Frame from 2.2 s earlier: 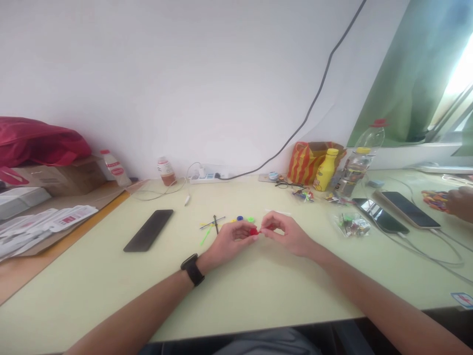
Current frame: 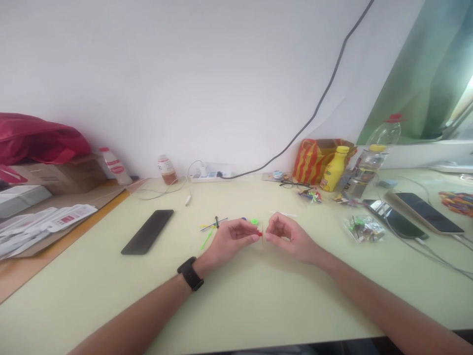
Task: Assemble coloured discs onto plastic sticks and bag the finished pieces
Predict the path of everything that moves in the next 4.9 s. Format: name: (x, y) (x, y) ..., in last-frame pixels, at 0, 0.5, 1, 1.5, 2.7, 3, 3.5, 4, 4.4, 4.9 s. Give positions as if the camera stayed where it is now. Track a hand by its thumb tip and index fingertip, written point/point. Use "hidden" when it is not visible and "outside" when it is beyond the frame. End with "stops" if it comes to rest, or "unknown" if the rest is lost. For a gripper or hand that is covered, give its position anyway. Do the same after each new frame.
red disc-and-arrow spinner: (259, 234) (260, 234) (259, 232) (251, 221) (247, 221) (251, 223) (254, 226) (255, 229) stops
left hand: (260, 239)/(258, 233) (259, 239)/(257, 233) (259, 238)/(257, 232) (248, 221)/(252, 217) (245, 219)/(251, 223) (246, 221)/(251, 217) (250, 224)/(254, 221) (254, 229)/(257, 226) (254, 230)/(256, 227) (256, 234)/(258, 229)
right hand: (266, 236)/(271, 235) (268, 233)/(268, 209) (271, 231)/(284, 244) (276, 221)/(281, 229) (275, 223)/(281, 231) (275, 222)/(281, 230) (273, 227)/(269, 223) (270, 234)/(268, 205) (273, 230)/(286, 246) (267, 236)/(271, 238)

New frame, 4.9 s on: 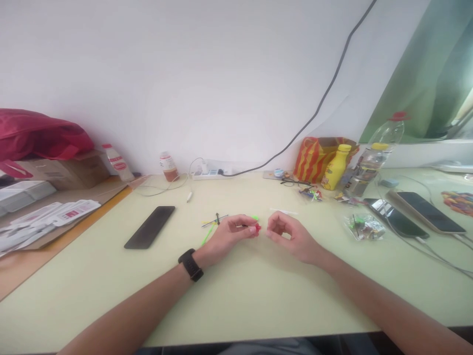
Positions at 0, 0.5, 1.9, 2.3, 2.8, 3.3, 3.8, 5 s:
red disc-and-arrow spinner: (258, 227) (259, 229) (279, 211) (281, 220) (281, 220) (281, 218) (282, 221) (277, 217)
yellow arrow stick: (209, 224) (209, 224) (209, 224) (209, 224) (209, 224) (215, 225) (221, 226) (215, 229)
left hand: (256, 230)/(257, 225) (258, 234)/(257, 225) (254, 230)/(258, 226) (243, 222)/(247, 217) (243, 221)/(245, 214) (218, 216)/(206, 219) (207, 230)/(203, 231) (192, 224)/(191, 229)
right hand: (267, 232)/(271, 234) (266, 233)/(269, 234) (280, 214)/(284, 224) (281, 219)/(284, 227) (282, 221)/(285, 229) (282, 220)/(284, 222) (282, 224)/(284, 226) (259, 251)/(250, 244)

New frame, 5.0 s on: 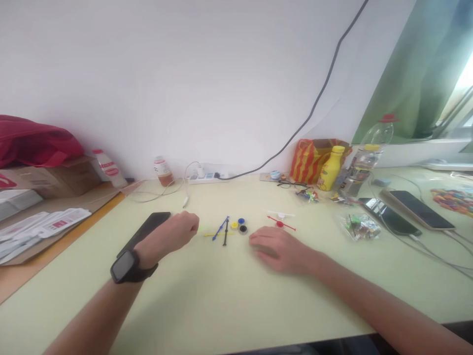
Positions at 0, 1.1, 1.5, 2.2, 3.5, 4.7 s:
green disc: (253, 223) (253, 223) (253, 223) (253, 223) (253, 223) (255, 245)
blue arrow stick: (220, 229) (220, 229) (220, 229) (220, 229) (223, 220) (229, 216)
left hand: (189, 230)/(188, 235) (249, 242)/(255, 244) (247, 243)/(258, 247) (252, 246)/(257, 234) (220, 226)/(222, 223) (230, 222)/(231, 219)
right hand: (258, 256)/(249, 249) (262, 239)/(264, 242) (264, 241)/(265, 240) (264, 238)/(262, 229) (268, 226)/(276, 251) (261, 255)/(253, 247)

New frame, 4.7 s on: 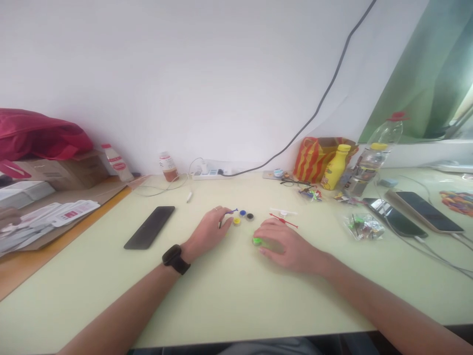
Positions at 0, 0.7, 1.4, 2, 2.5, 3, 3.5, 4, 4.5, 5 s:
green disc: (256, 241) (256, 241) (263, 233) (275, 224) (285, 217) hidden hidden hidden hidden hidden
green arrow stick: (257, 241) (257, 240) (263, 231) (274, 222) (283, 215) hidden hidden hidden hidden hidden
blue disc: (242, 213) (242, 213) (242, 213) (242, 213) (242, 213) (242, 213) (242, 213) (242, 213) (255, 237) (258, 241)
blue arrow stick: (231, 212) (234, 219) (240, 226) (251, 232) (256, 230) (260, 231) (263, 220) (255, 228) (255, 235) (258, 239)
yellow disc: (236, 221) (237, 222) (244, 224) (253, 232) (253, 234) (252, 228) (256, 222) stops
left hand: (232, 217)/(234, 215) (238, 224)/(240, 221) (241, 231)/(247, 225) (251, 243)/(257, 230) (255, 248)/(261, 228) (246, 227)/(250, 212) (247, 238)/(257, 228) (244, 232)/(251, 228) (248, 240)/(259, 236) (254, 247)/(265, 242)
right hand: (262, 251)/(254, 243) (264, 253)/(253, 237) (266, 244)/(267, 249) (270, 233)/(262, 226) (265, 231)/(262, 232) (279, 231)/(278, 235) (278, 223)/(278, 226) (266, 230)/(267, 231) (265, 234)/(266, 237) (267, 236)/(269, 239)

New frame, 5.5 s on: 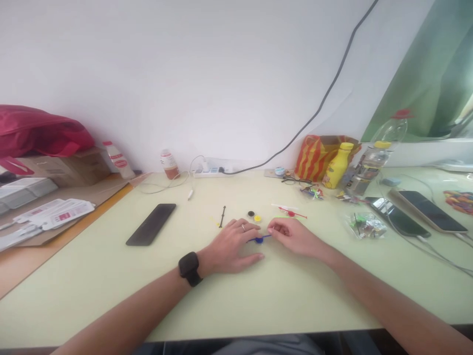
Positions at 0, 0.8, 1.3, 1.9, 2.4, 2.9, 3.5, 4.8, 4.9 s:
black arrow stick: (222, 217) (222, 217) (222, 216) (227, 205) (225, 205) (227, 214) (230, 234) (244, 241) (245, 241)
left hand: (262, 255)/(266, 240) (222, 208)/(222, 211) (223, 213)/(221, 217) (229, 206)/(230, 202) (230, 205)/(229, 206) (231, 215)/(227, 216) (223, 235)/(222, 233) (242, 242)/(225, 229) (243, 242)/(226, 229)
right hand: (269, 231)/(268, 236) (276, 213)/(287, 235) (275, 214)/(284, 236) (275, 213)/(283, 237) (275, 214)/(283, 238) (277, 211)/(284, 234) (280, 208)/(285, 232) (277, 211)/(283, 234) (276, 212)/(283, 235)

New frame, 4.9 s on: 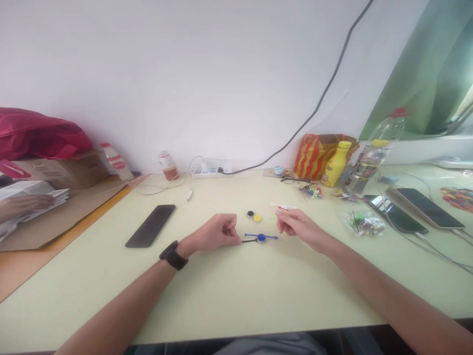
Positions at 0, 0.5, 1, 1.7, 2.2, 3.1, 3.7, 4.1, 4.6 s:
blue disc: (261, 238) (269, 234) (282, 220) hidden hidden hidden hidden hidden hidden
blue arrow stick: (261, 237) (270, 234) (281, 219) (276, 219) stops
black disc: (250, 213) (250, 213) (250, 213) (252, 214) (254, 232) (256, 238) stops
black arrow stick: (245, 242) (253, 236) (256, 236) (266, 231) (264, 225) (256, 235) stops
left hand: (243, 242)/(226, 230) (249, 238)/(234, 232) (250, 238)/(252, 238) (251, 236)/(254, 210) (249, 235)/(255, 222) (257, 244)/(260, 237) (259, 250)/(257, 246) (240, 216)/(241, 217) (226, 212)/(222, 211)
right hand: (276, 212)/(283, 234) (270, 225)/(271, 231) (288, 218)/(284, 218) (278, 233)/(279, 238) (274, 229)/(274, 233) (268, 236)/(270, 244) (267, 239)/(270, 245) (267, 231)/(266, 221) (280, 207)/(289, 230)

